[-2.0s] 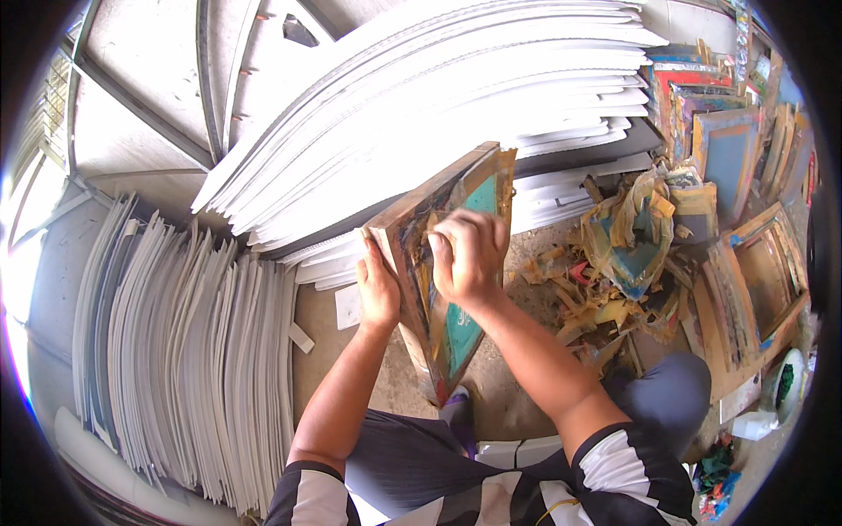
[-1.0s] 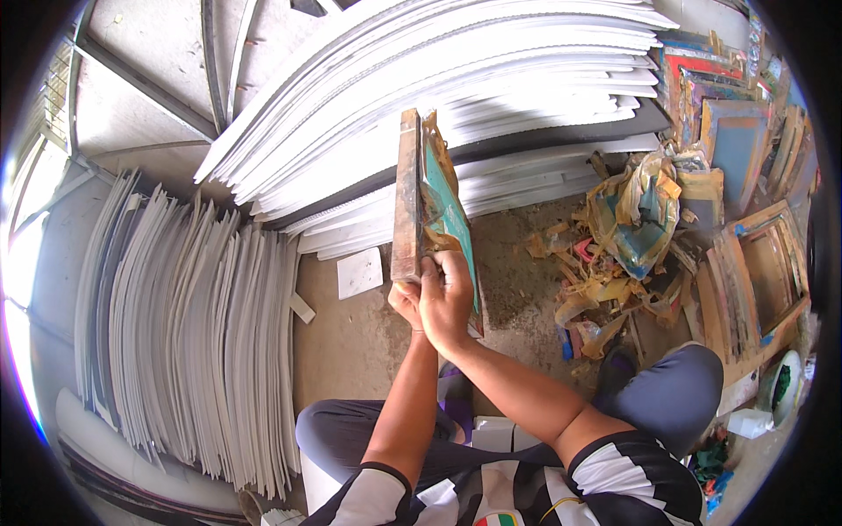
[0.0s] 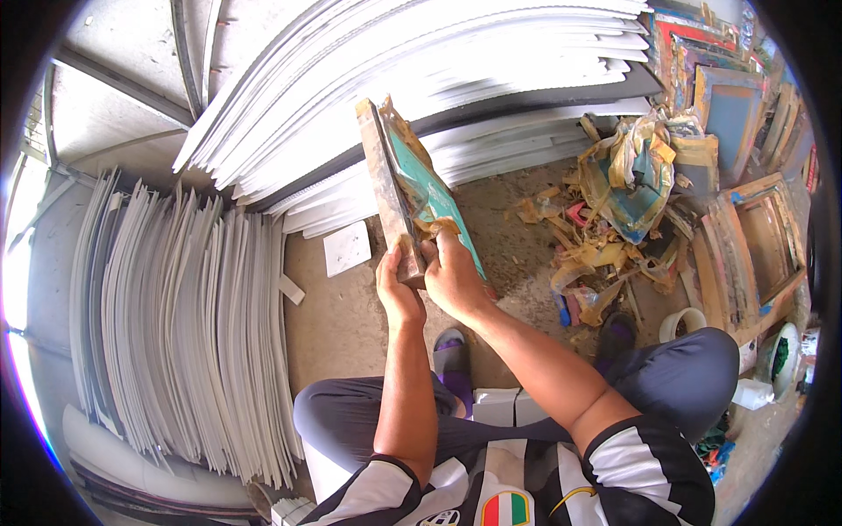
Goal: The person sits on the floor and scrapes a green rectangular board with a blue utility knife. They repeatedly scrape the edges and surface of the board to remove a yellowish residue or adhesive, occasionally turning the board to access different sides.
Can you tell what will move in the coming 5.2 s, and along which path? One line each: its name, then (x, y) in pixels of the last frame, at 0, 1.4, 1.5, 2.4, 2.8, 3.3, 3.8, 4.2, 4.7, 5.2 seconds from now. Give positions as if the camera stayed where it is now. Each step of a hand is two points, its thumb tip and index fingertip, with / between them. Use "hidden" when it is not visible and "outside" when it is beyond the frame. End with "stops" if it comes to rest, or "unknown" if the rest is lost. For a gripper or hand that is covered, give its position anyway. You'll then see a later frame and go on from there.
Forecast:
left hand: (385, 252)/(399, 236) (374, 255)/(388, 236) (374, 255)/(389, 235) (366, 240)/(390, 226) (375, 224)/(393, 225) (366, 229)/(382, 225) (370, 218)/(386, 221) (377, 216)/(392, 216) (366, 223)/(381, 223) (369, 224)/(384, 220)
right hand: (429, 246)/(431, 244) (419, 247)/(419, 240) (417, 251)/(418, 244) (409, 243)/(411, 232) (408, 223)/(410, 225) (436, 193)/(441, 190) (397, 230)/(405, 229) (415, 210)/(418, 218) (396, 227)/(397, 216) (404, 209)/(405, 213)

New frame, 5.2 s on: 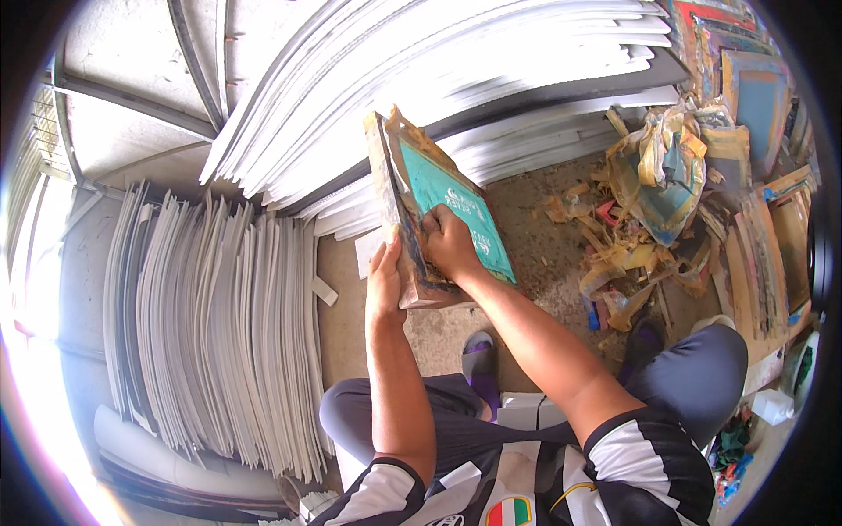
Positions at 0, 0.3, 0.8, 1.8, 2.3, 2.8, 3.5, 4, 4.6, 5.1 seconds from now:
wooden screen frame with green mesh: (435, 210) (436, 210) (436, 209) (443, 209) (449, 228) (446, 223) stops
left hand: (391, 235)/(407, 229) (388, 238)/(404, 232) (388, 238)/(404, 231) (385, 213)/(399, 225) (386, 250)/(393, 245) (396, 253)/(394, 243) (398, 242)/(396, 250) (394, 238)/(392, 250) (400, 241)/(396, 250) (407, 240)/(394, 256)
right hand: (427, 217)/(428, 221) (429, 230)/(429, 222) (416, 248)/(421, 233) (415, 222)/(426, 232) (399, 251)/(416, 257) (410, 253)/(414, 254) (409, 240)/(432, 249) (414, 242)/(418, 245) (413, 215)/(432, 231) (416, 220)/(421, 230)

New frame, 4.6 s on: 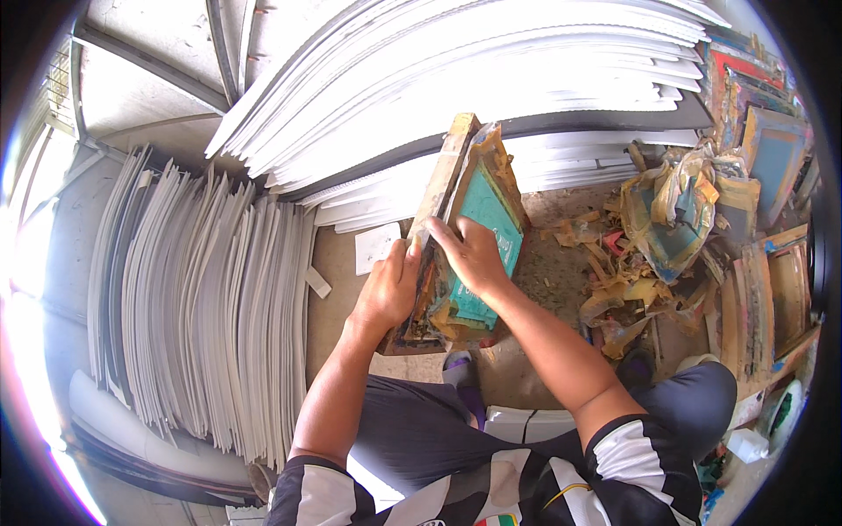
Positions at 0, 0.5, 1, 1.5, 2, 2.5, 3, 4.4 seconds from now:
blue utility knife: (588, 335) (588, 335) (588, 335) (588, 335) (572, 324) (505, 241) (465, 266) (474, 260)
left hand: (415, 249)/(408, 257) (424, 249)/(406, 262) (416, 250)/(405, 259) (399, 239)/(408, 252) (399, 237)/(410, 244) (401, 238)/(407, 247) stops
right hand: (432, 224)/(447, 242) (435, 230)/(437, 240) (435, 234)/(446, 243) (528, 286)/(533, 284) (574, 334)/(583, 323) (493, 248)/(499, 241) (459, 274)/(460, 232) (475, 266)/(470, 239)

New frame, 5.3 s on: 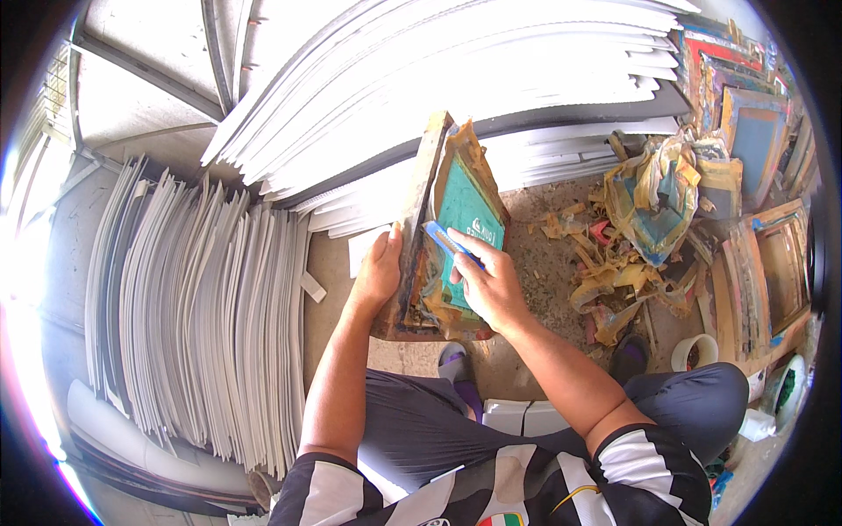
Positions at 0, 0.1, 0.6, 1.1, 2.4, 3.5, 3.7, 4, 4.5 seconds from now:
blue utility knife: (451, 246) (451, 246) (450, 250) (504, 211) (539, 304) stops
right hand: (457, 254)/(448, 229) (456, 254)/(448, 229) (453, 260)/(445, 235) (509, 225)/(504, 204) (440, 245)/(440, 240) (432, 239)/(436, 230) (433, 235)/(437, 230) (436, 223)/(445, 234) (422, 229)/(432, 238)

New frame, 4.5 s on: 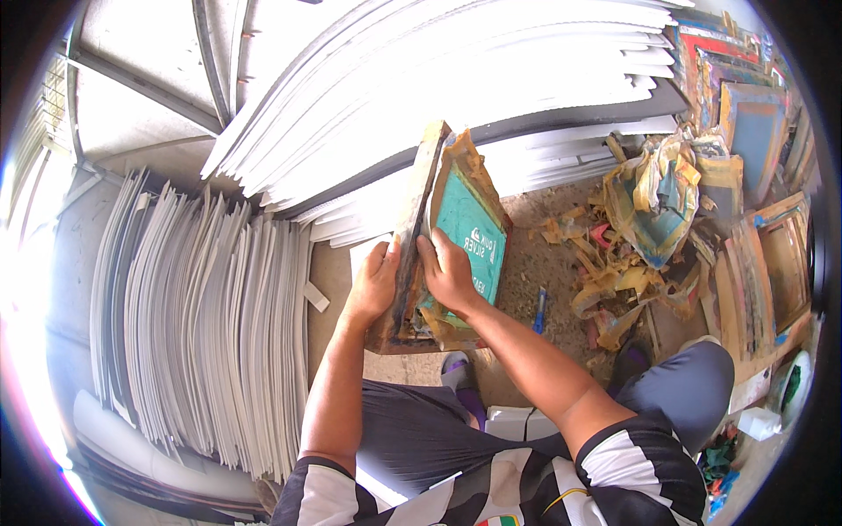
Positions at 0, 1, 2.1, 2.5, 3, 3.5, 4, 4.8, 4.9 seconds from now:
wooden screen frame with green mesh: (451, 241) (454, 239) (442, 237) (419, 253) (401, 257) (417, 253) (412, 238) (409, 254) (411, 251)
left hand: (394, 244)/(396, 256) (389, 248)/(394, 262) (388, 247)/(390, 259) (396, 249)/(387, 260) (369, 226)/(380, 238) (383, 221)/(393, 233) (381, 216)/(391, 233) (376, 212)/(392, 227) (379, 204)/(388, 218)
right hand: (419, 240)/(429, 248) (417, 242)/(433, 252) (421, 239)/(430, 247) (405, 223)/(415, 230) (395, 205)/(395, 209) (414, 205)/(415, 217) (399, 211)/(402, 222) (389, 219)/(395, 229) (388, 220)/(390, 226)

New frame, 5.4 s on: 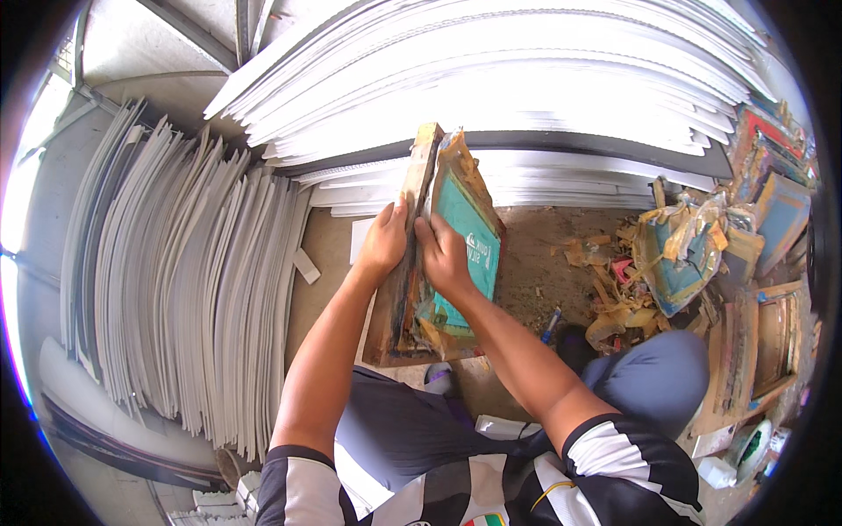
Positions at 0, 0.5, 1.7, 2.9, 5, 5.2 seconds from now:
left hand: (398, 198)/(404, 208) (384, 210)/(391, 223) (383, 201)/(388, 217) (393, 195)/(397, 213) (406, 213)/(395, 241) (411, 214)/(395, 240)
right hand: (417, 220)/(424, 234) (407, 239)/(418, 252) (412, 258)/(416, 238) (403, 253)/(419, 256) (402, 281)/(403, 284) (403, 280)/(403, 285)

